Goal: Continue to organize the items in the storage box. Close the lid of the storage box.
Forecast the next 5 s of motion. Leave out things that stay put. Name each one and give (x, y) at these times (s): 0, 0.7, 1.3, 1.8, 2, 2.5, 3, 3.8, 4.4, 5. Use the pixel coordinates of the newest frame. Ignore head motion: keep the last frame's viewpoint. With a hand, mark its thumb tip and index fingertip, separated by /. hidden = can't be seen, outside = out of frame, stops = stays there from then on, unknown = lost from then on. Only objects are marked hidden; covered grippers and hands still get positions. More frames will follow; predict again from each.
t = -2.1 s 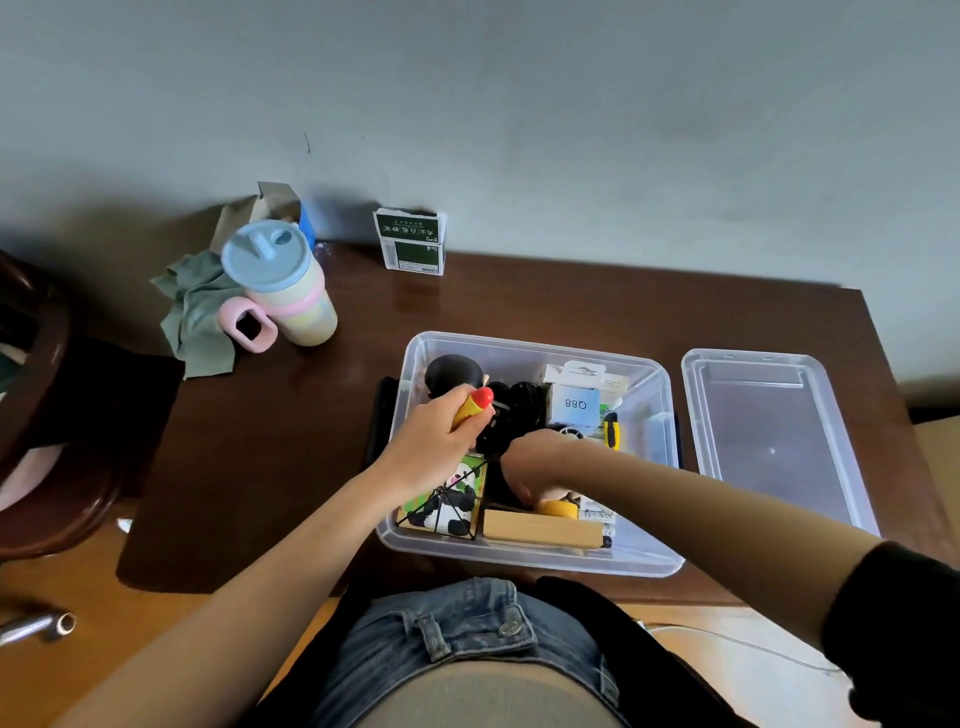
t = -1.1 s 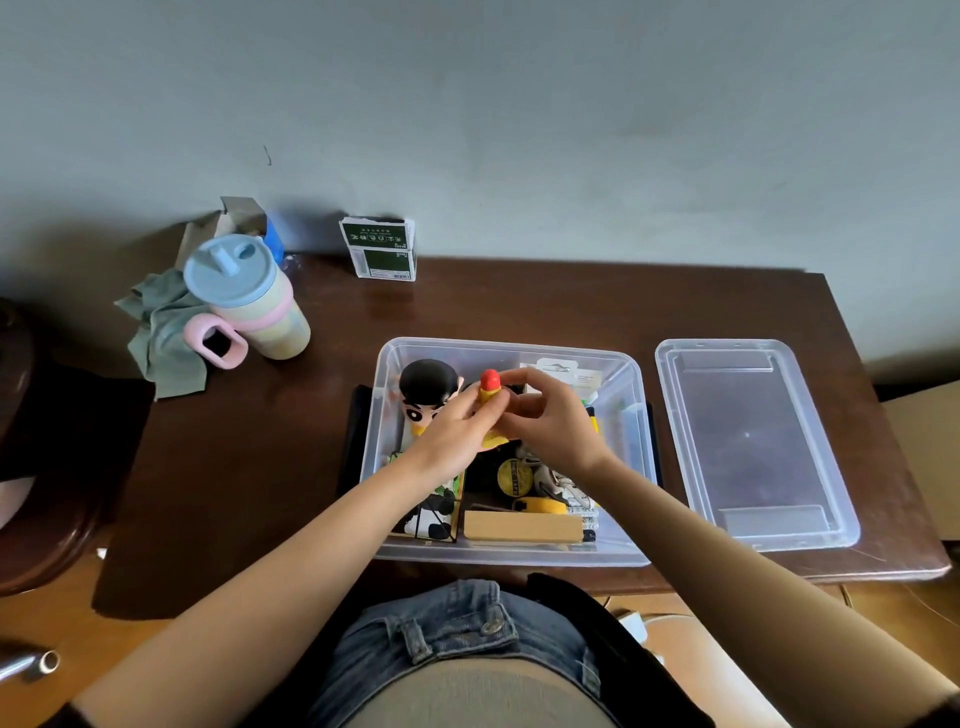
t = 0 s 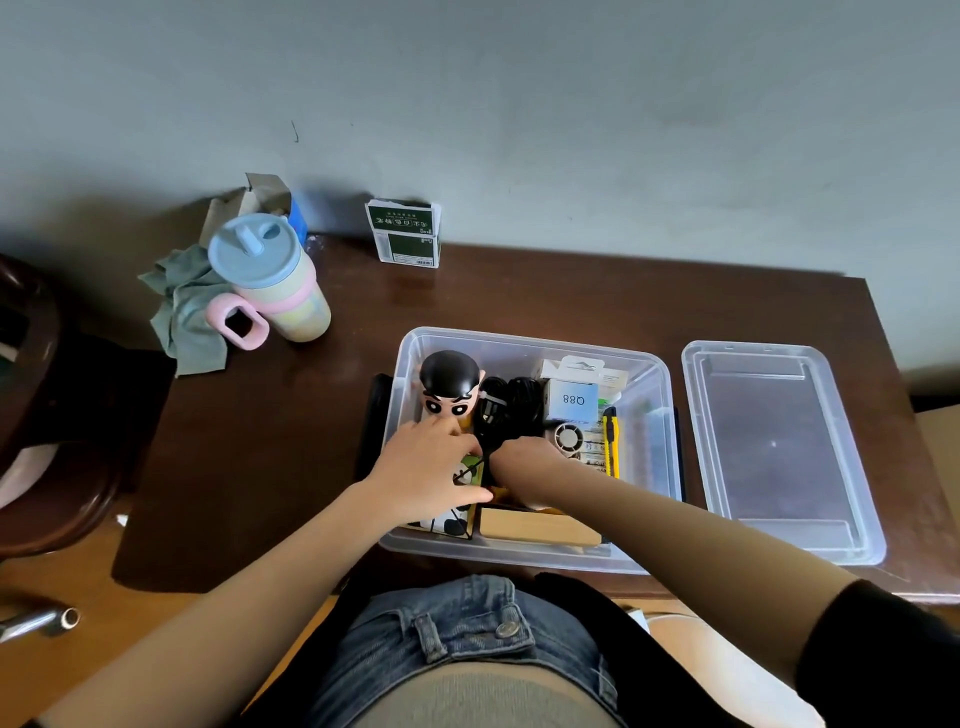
yellow tube with red cap: (504, 479) (493, 496) (507, 484) stops
yellow utility knife: (612, 444) (612, 444) (623, 472) (616, 497) (615, 495) (614, 491) (615, 439) stops
left hand: (494, 484)/(484, 443) (492, 474)/(483, 436) (495, 460)/(492, 441) (504, 442)/(510, 433) (480, 426)/(491, 420) (419, 415)/(417, 364) (404, 408)/(387, 374) (407, 403)/(392, 370) (797, 472)/(815, 476) (724, 499)/(711, 462)
right hand: (524, 472)/(516, 478) (516, 475)/(503, 480) (617, 402)/(614, 424) (617, 446)/(604, 444) (619, 443)/(605, 443) (630, 440)/(613, 428) (658, 441)/(658, 427) (667, 417)/(656, 426) (862, 511)/(854, 489) (864, 524)/(848, 542)

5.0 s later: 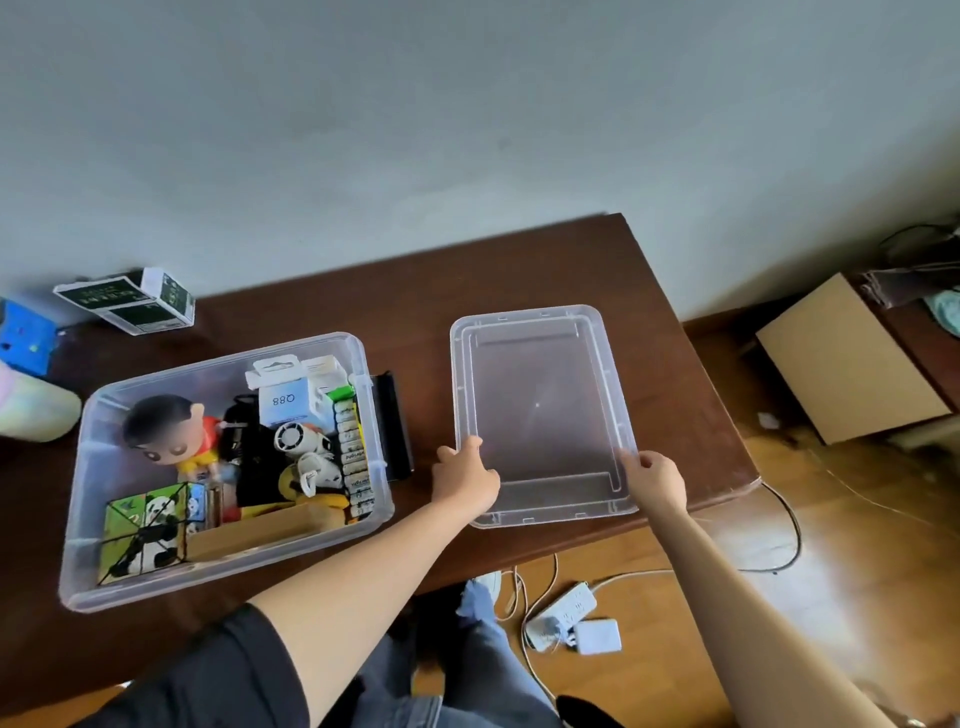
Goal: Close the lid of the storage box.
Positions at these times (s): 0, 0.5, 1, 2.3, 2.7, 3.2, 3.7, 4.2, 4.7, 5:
clear plastic box lid: (538, 410) (539, 330) (412, 330) (248, 454) (254, 456) (266, 456) (268, 458) (257, 457) stops
left hand: (486, 467)/(478, 433) (527, 462)/(518, 381) (305, 381)/(283, 339) (72, 490)/(74, 475) (83, 490)/(82, 479) (87, 393)/(103, 422) (90, 407)/(100, 422) (96, 490)/(107, 494) (96, 470)/(100, 471) (95, 473)/(88, 469)
right hand: (625, 448)/(618, 470) (590, 320)/(585, 326) (514, 298)/(537, 272) (357, 396)/(370, 381) (365, 410)/(380, 397) (344, 325)/(353, 351) (344, 335)/(367, 352) (367, 408)/(390, 443) (360, 408)/(371, 410) (360, 407)/(375, 410)

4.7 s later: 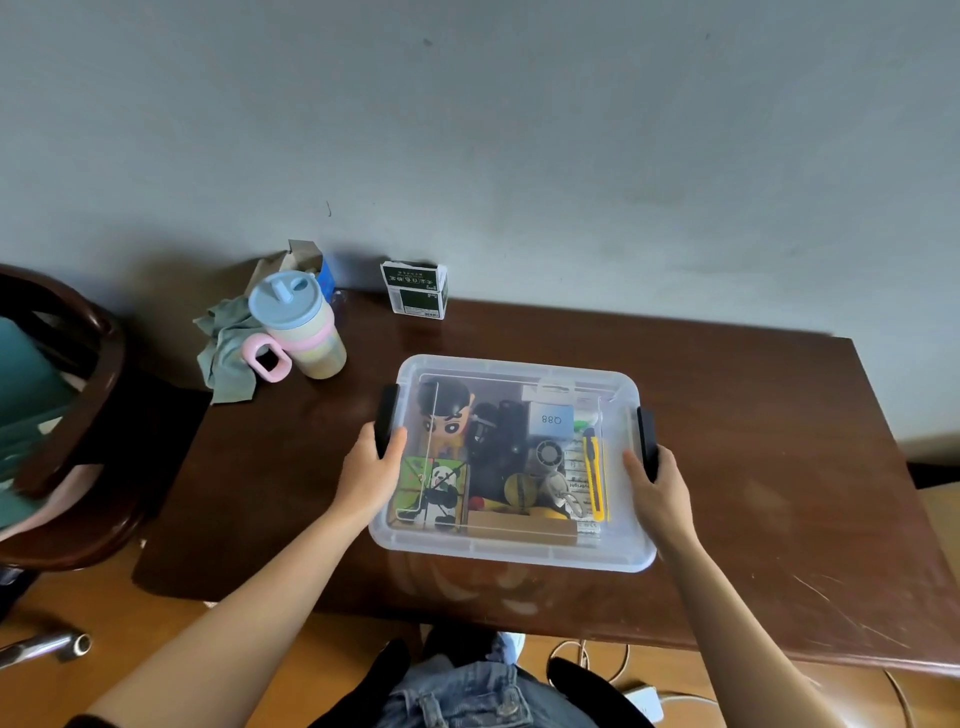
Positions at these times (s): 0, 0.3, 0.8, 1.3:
left hand: (400, 426)/(381, 424) (403, 428)/(381, 420) (384, 425)/(383, 411) (368, 429)/(386, 428)
right hand: (627, 451)/(633, 455) (628, 449)/(632, 456) (630, 450)/(635, 447) (665, 464)/(640, 484)

